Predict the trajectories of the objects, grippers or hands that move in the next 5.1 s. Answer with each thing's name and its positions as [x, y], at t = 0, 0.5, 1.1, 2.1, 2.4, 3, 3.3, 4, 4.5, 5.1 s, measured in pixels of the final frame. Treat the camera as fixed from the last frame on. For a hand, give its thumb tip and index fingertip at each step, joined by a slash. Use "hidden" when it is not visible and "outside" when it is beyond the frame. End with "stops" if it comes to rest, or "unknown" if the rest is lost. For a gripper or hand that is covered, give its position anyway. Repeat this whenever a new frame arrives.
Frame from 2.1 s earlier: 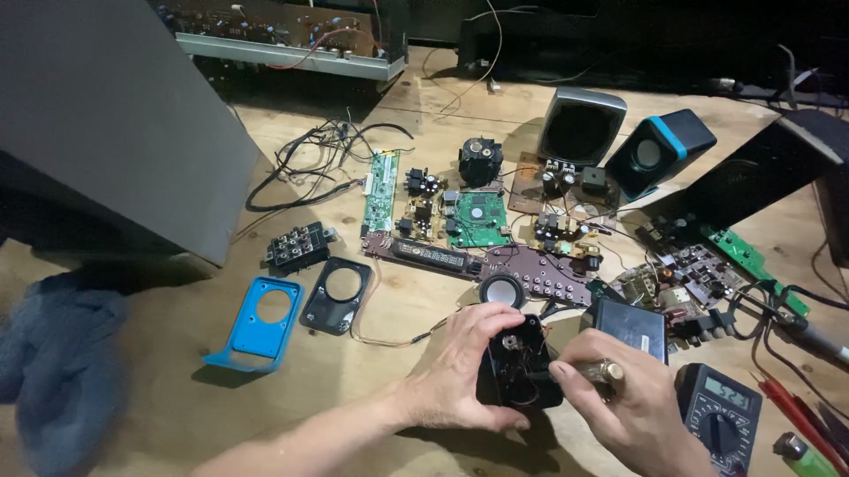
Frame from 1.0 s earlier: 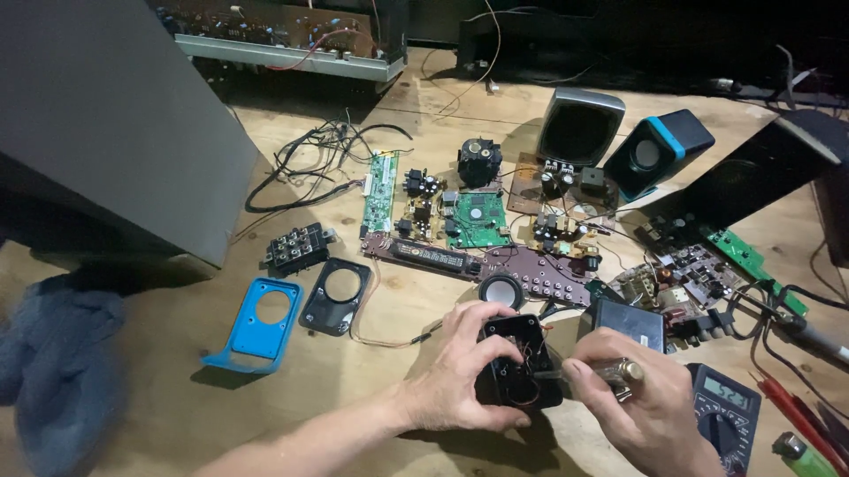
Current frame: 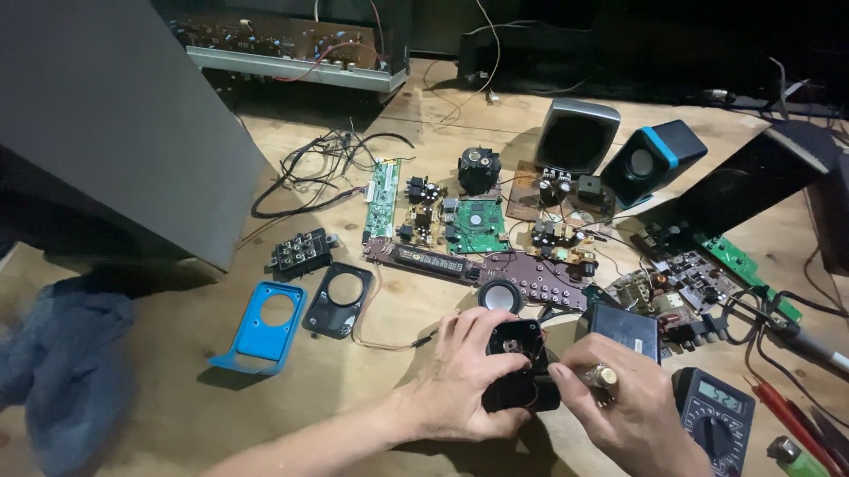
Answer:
black speaker housing: [520, 370] [527, 371] [515, 376] [544, 385] stops
small speaker driver with silver cone: [499, 299] [499, 299] [499, 299] [498, 298] [502, 296] [512, 296] [517, 316] [518, 339] [519, 335] [509, 311]
clear-handled screwdriver: [581, 376] [588, 377] [625, 379] [624, 353] [626, 352] [633, 363] [636, 360] [640, 363] [632, 358] [646, 361]
left hand: [525, 416]/[524, 364] [527, 415]/[522, 371] [512, 425]/[510, 335] [495, 292]/[494, 275] [495, 278]/[492, 280] [503, 275]/[501, 278] [511, 292]/[509, 295] [520, 316]/[520, 319] [519, 312]/[519, 317] [505, 289]/[502, 293]
right hand: [558, 366]/[569, 378] [559, 366]/[572, 379] [608, 373]/[604, 374] [606, 342]/[601, 348] [606, 342]/[602, 352] [622, 348]/[621, 358] [630, 348]/[625, 355] [633, 348]/[627, 357] [624, 354]/[613, 346] [645, 348]/[637, 346]

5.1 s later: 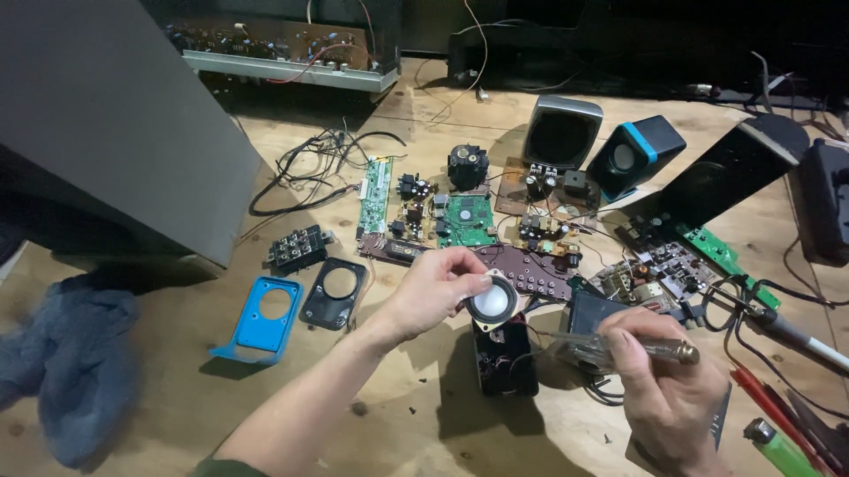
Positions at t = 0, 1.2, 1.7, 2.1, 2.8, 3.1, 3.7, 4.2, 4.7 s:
small speaker driver with silver cone: [492, 301] [476, 320] [473, 322] [469, 328] [485, 341] [492, 344] [497, 343] stops
clear-handled screwdriver: [617, 344] [585, 354] [573, 354] [565, 355] [577, 354] [589, 347] [600, 346] [578, 332] [571, 331]
left hand: [489, 280]/[487, 284] [453, 311]/[450, 310] [452, 309]/[449, 312] [451, 315]/[445, 319] [464, 326]/[460, 327] [471, 332]/[467, 330] [478, 330]/[473, 329] stops
right hand: [616, 333]/[610, 331] [565, 348]/[560, 351] [563, 347]/[558, 349] [566, 346]/[556, 351] [557, 350]/[557, 352] [581, 342]/[575, 344] [596, 335]/[591, 336] [562, 332]/[556, 326] [553, 335]/[548, 324]

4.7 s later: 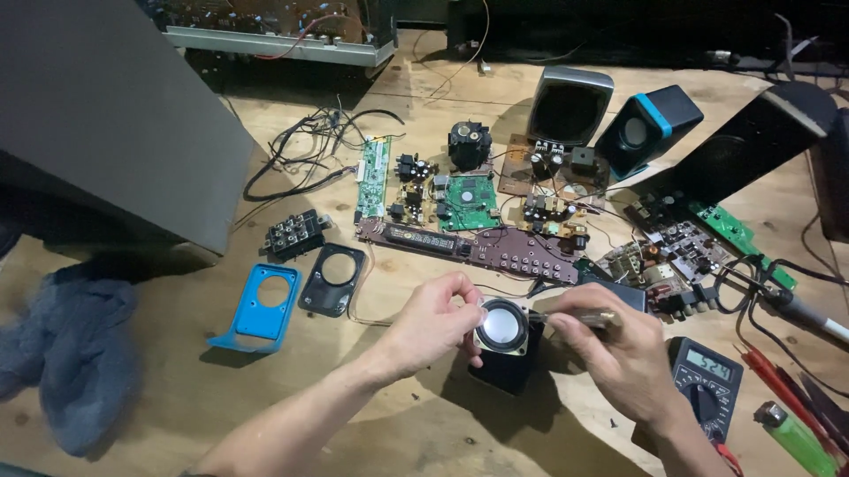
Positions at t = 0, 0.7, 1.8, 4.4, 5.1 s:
small speaker driver with silver cone: [501, 326] [518, 337] [516, 341] [514, 349] [510, 348]
clear-handled screwdriver: [576, 318] [603, 314] [577, 311] [608, 325] [598, 321]
left hand: [480, 313]/[477, 313] [500, 323]/[497, 318] [508, 321]/[509, 309] outside/[347, 461] [482, 407]/[523, 310]
right hand: [557, 323]/[552, 310] [587, 310]/[583, 306] [567, 309]/[564, 303] [603, 319]/[599, 313] [586, 320]/[582, 313]

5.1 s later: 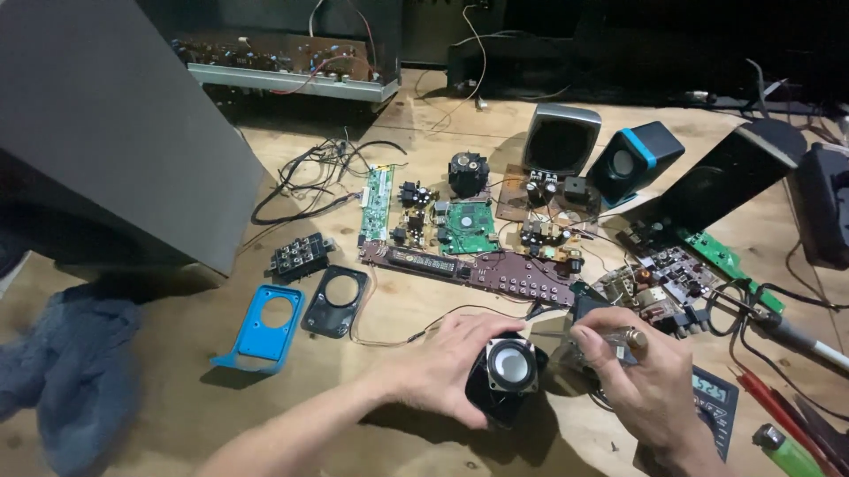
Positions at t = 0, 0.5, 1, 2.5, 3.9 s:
small speaker driver with silver cone: [511, 364] [488, 361] [488, 360] [491, 362] [496, 365]
clear-handled screwdriver: [594, 337] [587, 348] [573, 337] [587, 342] [580, 347]
left hand: [484, 423]/[522, 328] [456, 354]/[444, 348] [464, 365]/[454, 369] [497, 389]/[476, 323] [492, 402]/[490, 354]
right hand: [583, 335]/[579, 329] [581, 348]/[575, 340] [577, 330]/[566, 332] [592, 323]/[576, 338] [570, 339]/[565, 342]

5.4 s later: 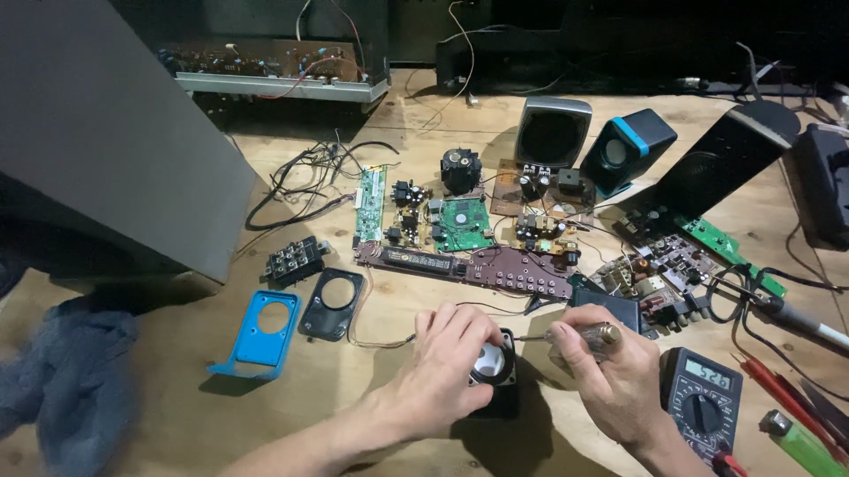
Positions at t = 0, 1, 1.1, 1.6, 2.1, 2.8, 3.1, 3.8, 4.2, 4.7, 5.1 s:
clear-handled screwdriver: [568, 337] [580, 335] [586, 336] [592, 352] [570, 364] [589, 360] [583, 358] [582, 357] [589, 359] [592, 368] [594, 368]
left hand: [477, 384]/[491, 349] [495, 402]/[505, 328] [491, 393]/[493, 315] [445, 370]/[455, 313] [451, 371]/[461, 324] [457, 379]/[467, 330] stops
right hand: [561, 326]/[557, 330] [571, 330]/[565, 330] [579, 327]/[573, 331] [619, 334]/[593, 338] [588, 352]/[570, 355] [601, 353]/[583, 351] [597, 351]/[579, 351] [593, 354]/[579, 351] [601, 356]/[581, 351] [604, 354]/[585, 358] [605, 354]/[587, 356]

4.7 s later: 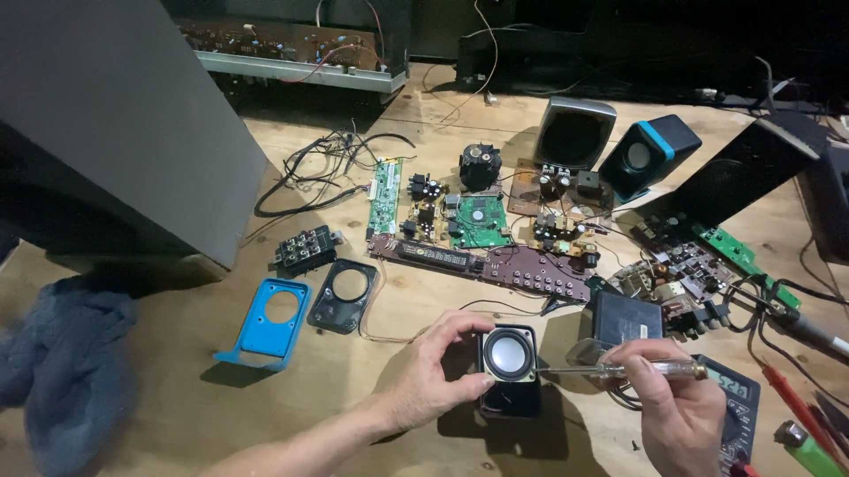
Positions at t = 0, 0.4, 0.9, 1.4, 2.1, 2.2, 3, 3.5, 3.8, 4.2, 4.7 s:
clear-handled screwdriver: [621, 370] [623, 370] [614, 359] [590, 387] [574, 375] [573, 375] [576, 382] [575, 378] [575, 381] [575, 377] [576, 373]
right hand: [634, 356]/[612, 360] [636, 356]/[615, 358] [627, 357]/[613, 349] [594, 384]/[578, 381] [585, 355]/[567, 370] [586, 354]/[568, 369] [584, 364]/[568, 376] [589, 355]/[569, 368] [582, 360]/[567, 374] [592, 348]/[573, 366] [594, 346]/[576, 363]

